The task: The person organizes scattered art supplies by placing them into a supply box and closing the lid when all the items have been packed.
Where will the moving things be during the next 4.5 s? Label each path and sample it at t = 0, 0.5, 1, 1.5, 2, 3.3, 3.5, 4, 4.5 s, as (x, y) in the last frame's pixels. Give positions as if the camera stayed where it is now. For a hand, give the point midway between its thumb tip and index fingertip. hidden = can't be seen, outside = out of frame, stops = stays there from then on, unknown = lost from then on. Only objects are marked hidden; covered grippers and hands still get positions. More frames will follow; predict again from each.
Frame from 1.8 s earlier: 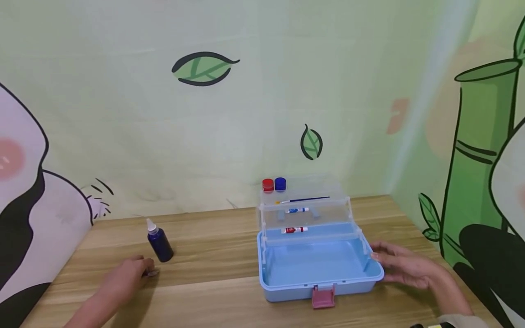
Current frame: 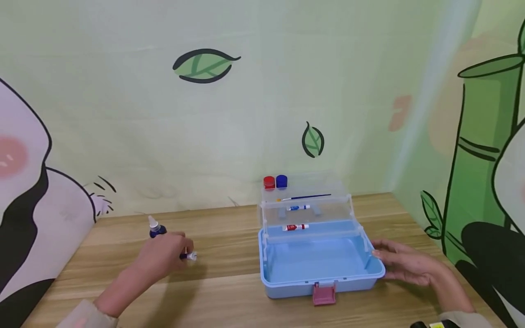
purple paint tube: (188, 256) (207, 241) (245, 221) (264, 205) hidden (297, 223) stops
left hand: (190, 252) (208, 237) (243, 221) (261, 206) (279, 201) (296, 209) (288, 207) (238, 233) (165, 216)

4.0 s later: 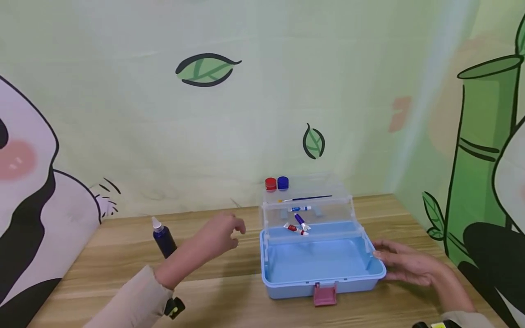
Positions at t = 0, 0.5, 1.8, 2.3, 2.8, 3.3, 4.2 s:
dark blue squeeze bottle: (165, 241) (165, 241) (168, 237) (170, 236) (178, 227) (197, 223) (215, 220)
left hand: (240, 234) (168, 217) (172, 229) (175, 225) (186, 217) (204, 215) (228, 208)

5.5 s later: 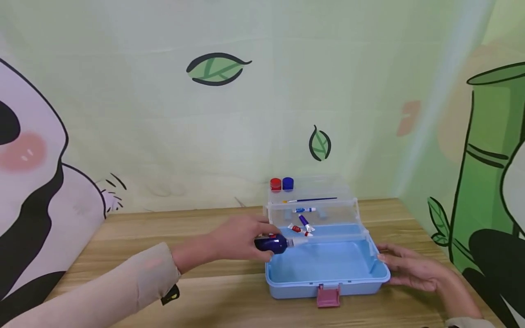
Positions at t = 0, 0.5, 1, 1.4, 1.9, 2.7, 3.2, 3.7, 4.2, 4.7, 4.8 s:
dark blue squeeze bottle: (269, 243) (289, 256) (307, 257) (316, 262) (312, 267) stops
left hand: (273, 239) (290, 249) (307, 253) (315, 257) (313, 261) (312, 244) (263, 221) (258, 228) (266, 227) stops
right hand: (364, 245) (364, 245) (365, 244) (364, 244) (365, 244) (365, 244) (363, 244) (357, 234) (355, 227) (353, 227) (350, 229)

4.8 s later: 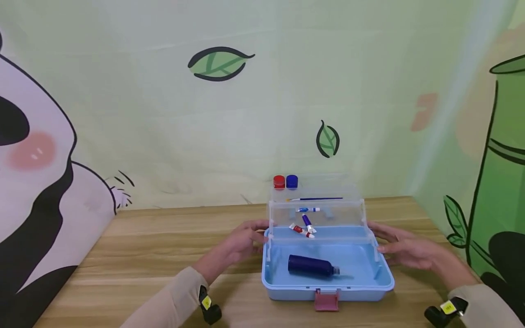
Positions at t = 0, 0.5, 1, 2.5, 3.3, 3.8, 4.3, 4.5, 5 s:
blue supply box with clear lid: (325, 254) (307, 255) (284, 256) (272, 251) (271, 251) (270, 257) (272, 245) stops
left hand: (269, 226) (254, 229) (232, 232) (219, 234) (215, 238) (210, 246) (216, 233) (218, 229) (235, 243)
right hand: (359, 229) (341, 230) (321, 230) (314, 234) (313, 235) (321, 232) (315, 226) stops

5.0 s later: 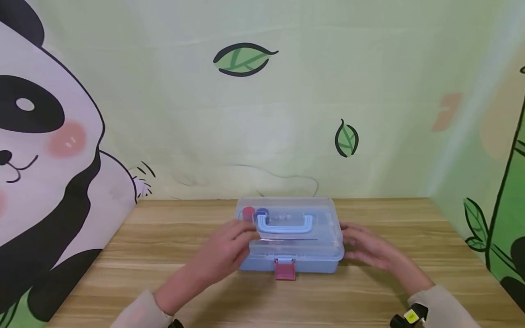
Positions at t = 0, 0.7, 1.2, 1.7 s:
left hand: (251, 234) (274, 277) (281, 253) (279, 249)

